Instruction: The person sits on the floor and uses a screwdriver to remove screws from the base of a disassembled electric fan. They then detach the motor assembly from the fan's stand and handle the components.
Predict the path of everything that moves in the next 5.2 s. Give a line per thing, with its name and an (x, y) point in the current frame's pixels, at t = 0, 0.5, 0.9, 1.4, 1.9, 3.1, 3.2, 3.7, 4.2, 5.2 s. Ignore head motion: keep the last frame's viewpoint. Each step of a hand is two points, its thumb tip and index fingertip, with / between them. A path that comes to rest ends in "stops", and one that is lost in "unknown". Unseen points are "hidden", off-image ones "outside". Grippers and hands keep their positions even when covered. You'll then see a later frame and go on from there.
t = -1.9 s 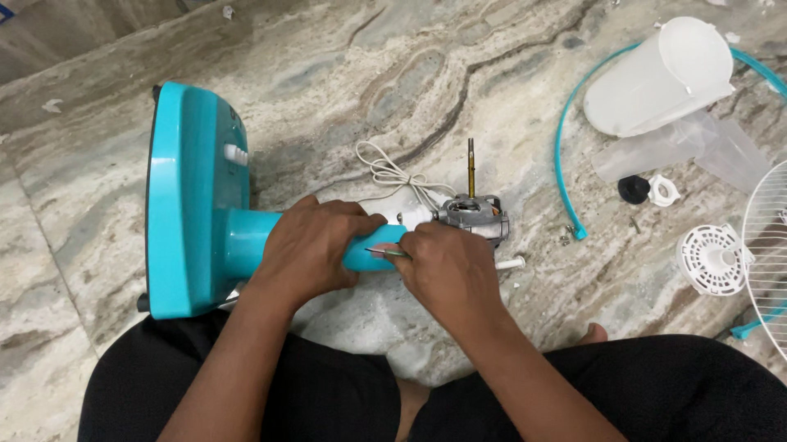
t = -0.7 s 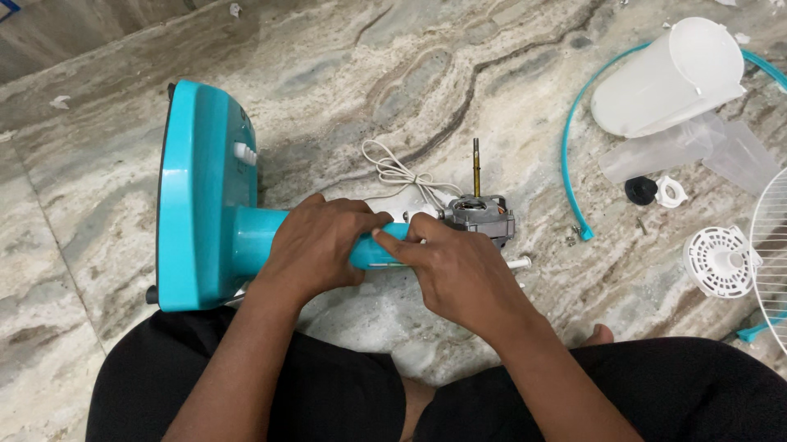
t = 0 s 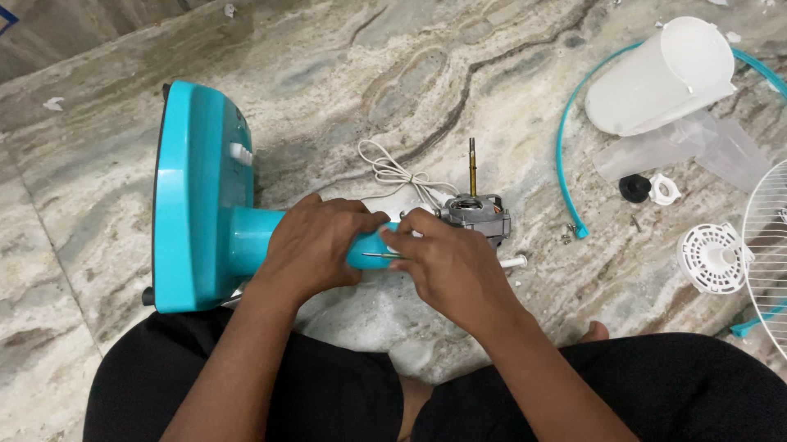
green-handled screwdriver: (397, 257) (403, 260) (404, 255) (411, 252) (437, 232) (397, 265) (399, 256) (408, 275) (401, 282) (401, 273)
right hand: (392, 270)/(387, 240) (395, 264)/(382, 233) (387, 271)/(389, 232) (381, 271)/(408, 255) (438, 249)/(428, 201) (380, 279)/(394, 246) (371, 275)/(403, 259) (408, 261)/(388, 221) (401, 271)/(378, 233) (409, 262)/(386, 249)

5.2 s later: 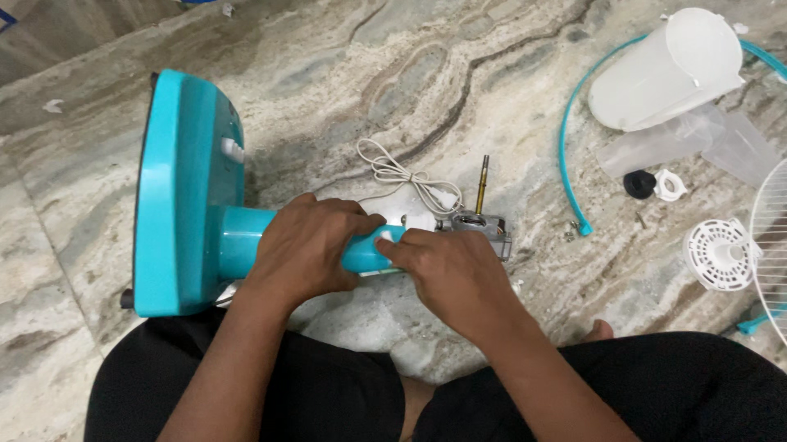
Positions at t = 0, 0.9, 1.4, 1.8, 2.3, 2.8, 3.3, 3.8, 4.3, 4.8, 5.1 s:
turquoise fan stand with motor: (248, 239) (250, 240) (252, 240) (251, 244) (260, 244) (261, 241) (250, 233) (284, 255) (352, 254) (324, 306) (339, 225)
green-handled screwdriver: (396, 271) (396, 251) (398, 254) (402, 256) (387, 258) (547, 177) (618, 237) hidden hidden hidden (419, 326)
left hand: (345, 279)/(378, 226) (349, 280)/(382, 228) (347, 281)/(379, 228) (347, 283)/(380, 227) (360, 277)/(386, 230) (361, 263)/(391, 217) (370, 237)/(398, 175) (413, 214)/(395, 131) (424, 212)/(345, 150) (340, 196)/(321, 117) (360, 183)/(351, 136)
right hand: (404, 260)/(381, 247) (366, 262)/(394, 251) (377, 255)/(392, 249) (381, 260)/(395, 241) (378, 239)/(406, 268) (495, 171)/(543, 166) (484, 198)/(533, 172) (547, 165)/(663, 53) (518, 149)/(506, 42) (307, 343)/(144, 295) (361, 331)/(413, 261)

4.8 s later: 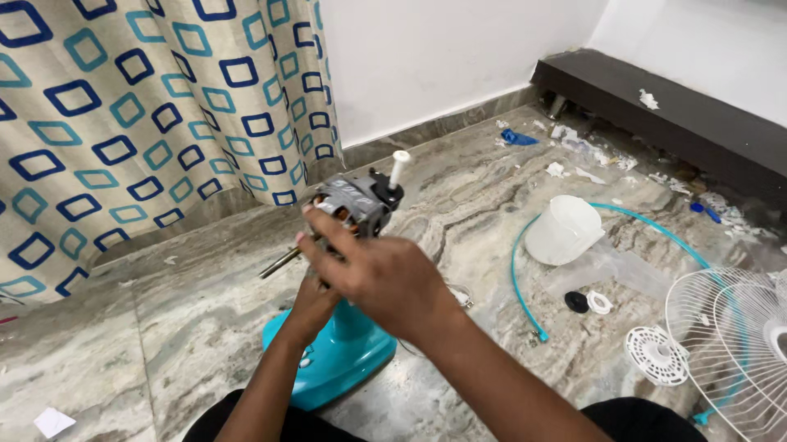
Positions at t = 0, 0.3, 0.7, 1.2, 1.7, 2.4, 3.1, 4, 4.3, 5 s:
turquoise fan stand with motor: (344, 307) (350, 300) (367, 308) (366, 309) (366, 304) (362, 304) (364, 309) (371, 315) (370, 315) (356, 309)
green-handled screwdriver: hidden (380, 298) (403, 302) (380, 313) (385, 290) (375, 282) hidden hidden hidden (469, 310)
left hand: (352, 271)/(343, 241) (362, 272)/(358, 253) (379, 287)/(364, 245) (372, 308)/(372, 267) (371, 308)/(374, 277) (359, 255)/(346, 217) (350, 265)/(371, 241) (353, 277)/(375, 266) (359, 279)/(379, 273) (378, 299)/(360, 282)
right hand: (344, 267)/(316, 243) (360, 300)/(378, 270) (385, 304)/(401, 266) (381, 303)/(392, 270) (382, 290)/(394, 280) (377, 292)/(387, 272) (392, 288)/(390, 278) (384, 292)/(396, 292) (390, 291)/(396, 299) (468, 330)/(466, 322)

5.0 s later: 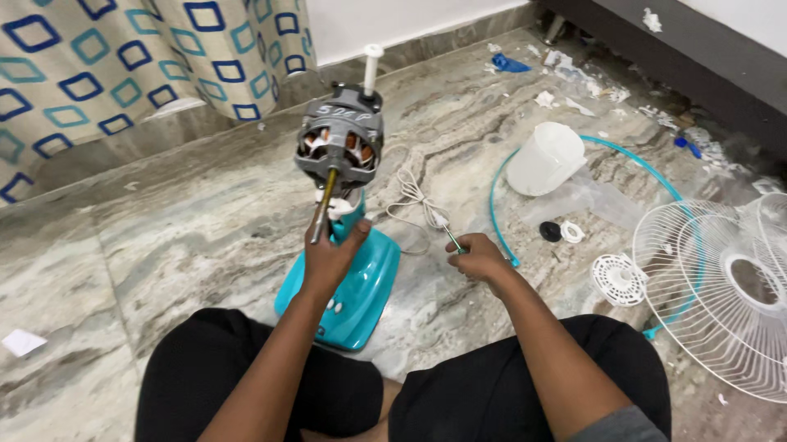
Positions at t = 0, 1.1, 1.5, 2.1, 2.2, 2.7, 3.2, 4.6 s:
turquoise fan stand with motor: (344, 233) (344, 227) (350, 227) (316, 202) (308, 194) (275, 229) (276, 243) (286, 247)
green-handled screwdriver: (455, 242) (453, 223) (459, 212) stops
left hand: (368, 222)/(348, 208) (379, 224)/(349, 214) (383, 218)/(353, 205) (355, 208)/(349, 174) (343, 213)/(350, 182) (310, 248)/(327, 227) (308, 267)/(328, 243) (336, 264)/(348, 235)
right hand: (452, 262)/(450, 255) (452, 240)/(465, 230) (449, 208)/(452, 197) (419, 201)/(488, 122) (432, 199)/(484, 128) (408, 260)/(429, 231) (415, 279)/(433, 256) (419, 279)/(428, 215)

